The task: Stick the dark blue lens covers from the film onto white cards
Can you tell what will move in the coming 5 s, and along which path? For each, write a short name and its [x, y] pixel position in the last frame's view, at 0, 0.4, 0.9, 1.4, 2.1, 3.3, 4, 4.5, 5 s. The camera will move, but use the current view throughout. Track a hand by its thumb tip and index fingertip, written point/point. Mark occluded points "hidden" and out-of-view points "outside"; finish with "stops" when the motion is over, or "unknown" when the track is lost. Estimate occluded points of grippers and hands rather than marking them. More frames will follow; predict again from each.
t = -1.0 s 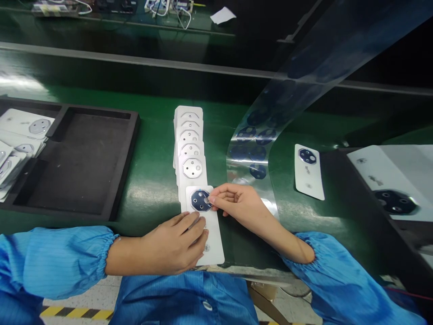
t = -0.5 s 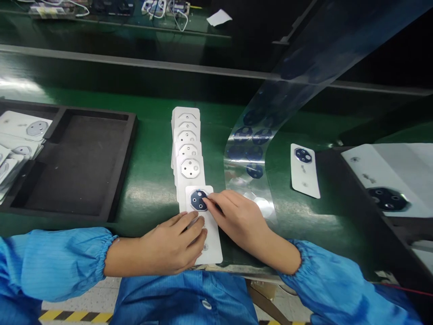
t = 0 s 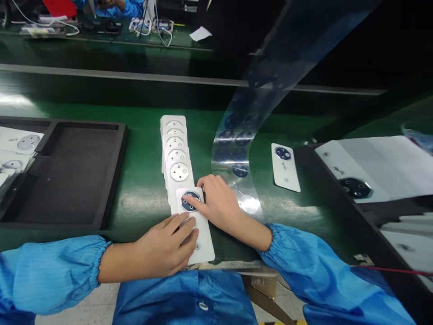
white card: [196, 227] [197, 219] [290, 168] [285, 169] stops
white card: [181, 184] [181, 184] [190, 204] [194, 225] stops
dark blue lens cover: [191, 201] [194, 197] [290, 148] [281, 156] stops
clear film strip with lens covers: [238, 126] [238, 126] [238, 126] [249, 105] hidden [235, 124] stops
left hand: [190, 255]/[197, 233] [186, 250]/[204, 238] [192, 252]/[198, 234] [187, 248]/[202, 225] [187, 246]/[201, 224] [192, 248]/[198, 224] stops
right hand: [186, 194]/[198, 191] [208, 174]/[211, 177] [298, 137]/[305, 133] [233, 169]/[224, 152] unknown

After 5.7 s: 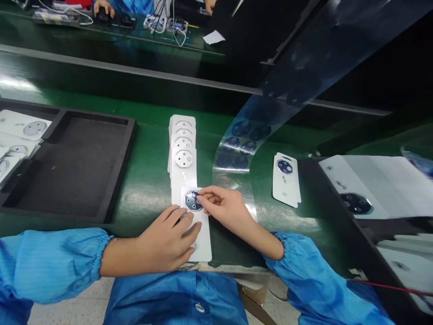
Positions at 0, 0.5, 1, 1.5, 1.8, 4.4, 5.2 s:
white card: [197, 225] [198, 226] [216, 206] [292, 176] stops
white card: [184, 176] [184, 176] [186, 176] [189, 194] [189, 196] [191, 193] [196, 196]
dark blue lens cover: [194, 201] [195, 199] [219, 184] [290, 159] stops
left hand: [194, 249]/[201, 226] [194, 249]/[201, 225] [191, 240]/[197, 211] [190, 225]/[198, 219] [193, 243]/[205, 214] [195, 208]/[191, 183] [205, 244]/[212, 221]
right hand: [197, 198]/[197, 198] [186, 199]/[196, 188] [224, 169]/[230, 172] unknown

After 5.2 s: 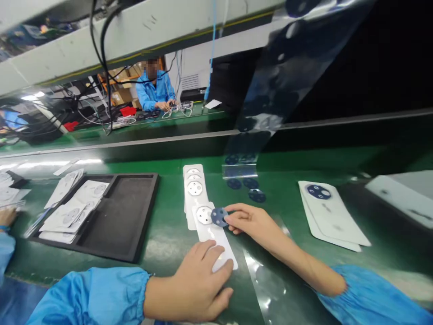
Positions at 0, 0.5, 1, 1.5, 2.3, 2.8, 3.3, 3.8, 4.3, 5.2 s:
white card: [213, 236] [216, 245] [218, 245] [219, 246] [220, 246] [219, 245] [221, 247] [351, 191] [324, 206] [324, 206]
white card: [198, 199] [198, 199] [198, 199] [198, 199] [198, 199] [198, 199] [198, 199] [208, 230] [219, 253] [216, 252]
dark blue lens cover: [220, 217] [206, 215] [207, 219] [208, 219] [208, 220] [207, 220] [211, 221] [343, 164] [318, 192] [318, 192]
clear film strip with lens covers: [250, 135] [250, 135] [250, 135] [250, 135] [250, 135] [250, 135] [250, 135] [250, 135] [252, 125] [250, 129]
left hand: [231, 297]/[234, 265] [217, 264]/[222, 252] [213, 254]/[216, 244] [212, 253]/[217, 243] [212, 257]/[218, 244] [212, 259]/[217, 245] [217, 265]/[223, 248] [220, 274]/[221, 257] [225, 283]/[224, 250] [224, 278]/[221, 243]
right hand: [224, 217]/[222, 213] [208, 210]/[210, 214] [208, 213]/[210, 218] [208, 213]/[209, 217] [208, 216]/[213, 222] [207, 211]/[214, 213] [210, 205]/[216, 214] [339, 150]/[337, 158] [239, 184]/[233, 170] [231, 183]/[229, 173]

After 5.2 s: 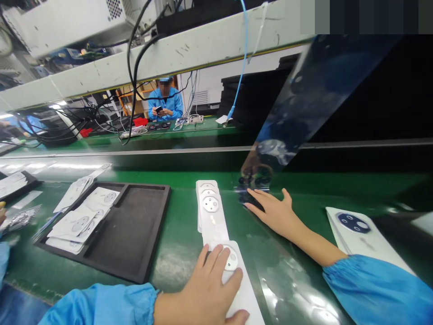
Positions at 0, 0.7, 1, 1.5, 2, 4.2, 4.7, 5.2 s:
white card: [237, 284] [236, 284] [233, 285] [232, 286] [234, 293] hidden hidden [227, 260]
dark blue lens cover: hidden hidden hidden hidden [229, 273] hidden hidden [232, 236]
clear film strip with lens covers: [274, 149] [277, 155] [275, 156] [274, 160] [261, 190] stops
left hand: [246, 319]/[241, 273] [244, 316]/[238, 272] [245, 318]/[237, 273] [246, 316]/[237, 275] [237, 300]/[227, 254] unknown
right hand: [248, 203]/[245, 191] [247, 204]/[243, 197] [247, 206]/[245, 197] [256, 199]/[262, 205] [238, 263]/[232, 271] unknown

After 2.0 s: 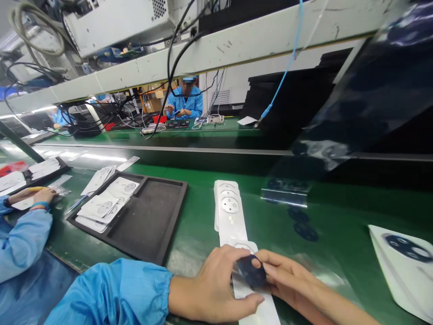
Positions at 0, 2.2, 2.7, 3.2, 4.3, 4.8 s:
white card: [256, 292] hidden hidden [251, 275] [255, 290] [256, 293]
dark blue lens cover: [251, 272] hidden hidden [254, 244] [248, 262] [249, 264]

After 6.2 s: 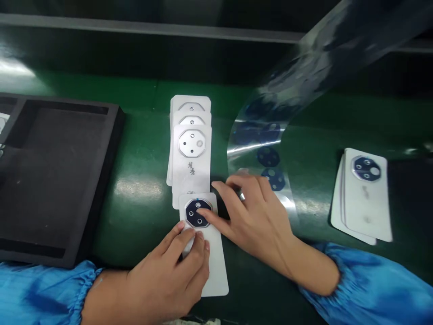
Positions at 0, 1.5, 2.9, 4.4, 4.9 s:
white card: [205, 245] [374, 198] stops
white card: [191, 167] [202, 250] [206, 255] stops
dark blue lens cover: [199, 213] [378, 172] stops
clear film strip with lens covers: [267, 117] [333, 61] [281, 129] stops
left hand: [202, 274]/[208, 248] [208, 292]/[220, 266] [208, 291]/[216, 268] [208, 291]/[212, 272] [207, 291]/[212, 273]
right hand: [199, 212]/[208, 197] [285, 185]/[267, 164] [200, 227]/[209, 215] [207, 225]/[209, 215] [207, 226]/[208, 216]

